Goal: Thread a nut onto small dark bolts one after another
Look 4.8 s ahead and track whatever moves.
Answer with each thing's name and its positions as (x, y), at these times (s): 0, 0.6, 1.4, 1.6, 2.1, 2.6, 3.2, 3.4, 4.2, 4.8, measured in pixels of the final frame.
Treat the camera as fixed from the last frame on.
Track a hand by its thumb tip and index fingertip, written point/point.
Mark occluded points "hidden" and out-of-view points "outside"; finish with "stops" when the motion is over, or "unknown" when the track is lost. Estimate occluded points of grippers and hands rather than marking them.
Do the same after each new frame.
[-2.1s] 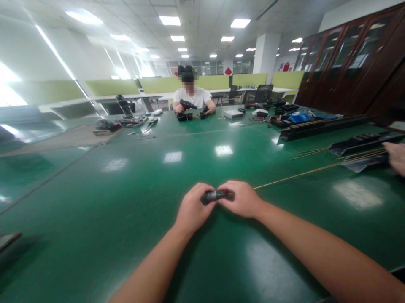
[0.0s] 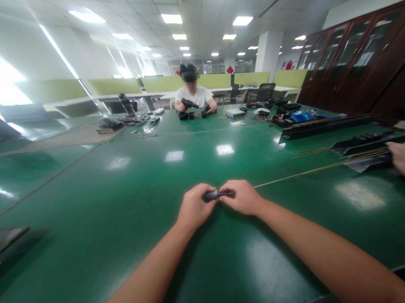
small dark bolt-like part with a grey collar: (213, 195) (212, 195) (210, 194) (210, 193) (209, 192) (208, 192) (206, 191) (205, 191) (201, 188) (155, 191)
left hand: (214, 198)/(215, 193) (214, 198)/(215, 193) (212, 197)/(213, 191) (212, 197)/(212, 191) (210, 195)/(211, 189) (209, 195)/(210, 189) (209, 194)/(209, 188) (208, 194)/(208, 188) (206, 190)/(203, 185) (167, 193)/(159, 188)
right hand: (221, 199)/(220, 196) (222, 198)/(220, 195) (222, 196)/(220, 194) (222, 196)/(220, 193) (223, 194)/(221, 192) (224, 193)/(223, 191) (225, 193)/(223, 191) (225, 193)/(224, 190) (226, 191)/(226, 189) (229, 190)/(229, 188)

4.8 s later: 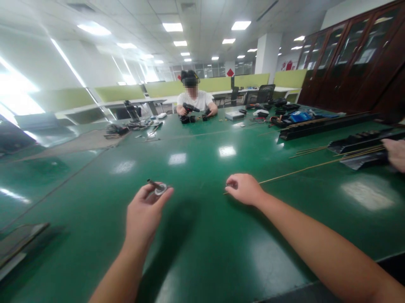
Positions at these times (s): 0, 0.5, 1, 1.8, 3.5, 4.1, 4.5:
small dark bolt-like part with a grey collar: (159, 189) (115, 229) outside hidden (129, 211) (205, 193) (207, 194)
right hand: (227, 188)/(227, 187) (228, 189)/(227, 187) (226, 190)/(226, 189) (219, 200)/(226, 197) (219, 203)/(224, 200) (220, 197)/(221, 190) (222, 199)/(220, 191)

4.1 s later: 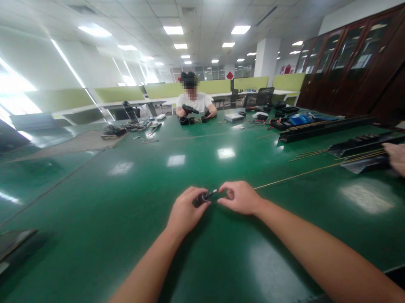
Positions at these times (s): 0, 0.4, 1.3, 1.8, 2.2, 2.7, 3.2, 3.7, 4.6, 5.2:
right hand: (219, 202)/(220, 195) (221, 204)/(219, 195) (218, 206)/(216, 198) (214, 206)/(213, 197) (215, 205)/(215, 194) (217, 205)/(215, 198) (216, 204)/(214, 201) (216, 204)/(214, 202) (217, 203)/(215, 201) (218, 202)/(217, 199)

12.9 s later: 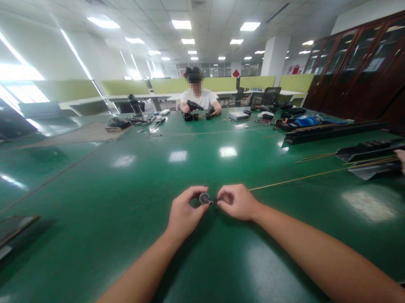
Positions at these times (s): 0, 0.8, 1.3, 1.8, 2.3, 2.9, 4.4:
left hand: (210, 202)/(207, 193) (212, 200)/(209, 188) (211, 203)/(208, 194) (212, 205)/(210, 195) (213, 206)/(213, 198) stops
right hand: (220, 204)/(219, 202) (220, 207)/(218, 204) (221, 204)/(220, 201) (220, 204)/(215, 193) (220, 205)/(215, 200) (218, 207)/(215, 204) (217, 206)/(217, 203)

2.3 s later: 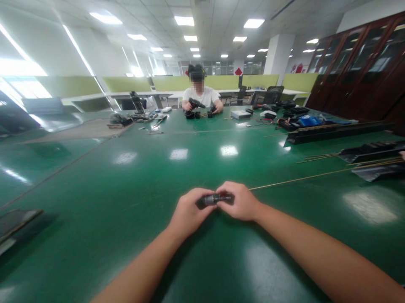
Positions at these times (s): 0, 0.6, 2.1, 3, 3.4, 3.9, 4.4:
small dark bolt-like part with a grey collar: (209, 200) (210, 201) (209, 201) (208, 200) (206, 199) (204, 198) (201, 196)
left hand: (214, 204)/(214, 196) (214, 205)/(215, 196) (213, 204)/(214, 196) (211, 203)/(213, 195) (209, 202)/(210, 194) (208, 202)/(208, 192) (206, 201)/(206, 191)

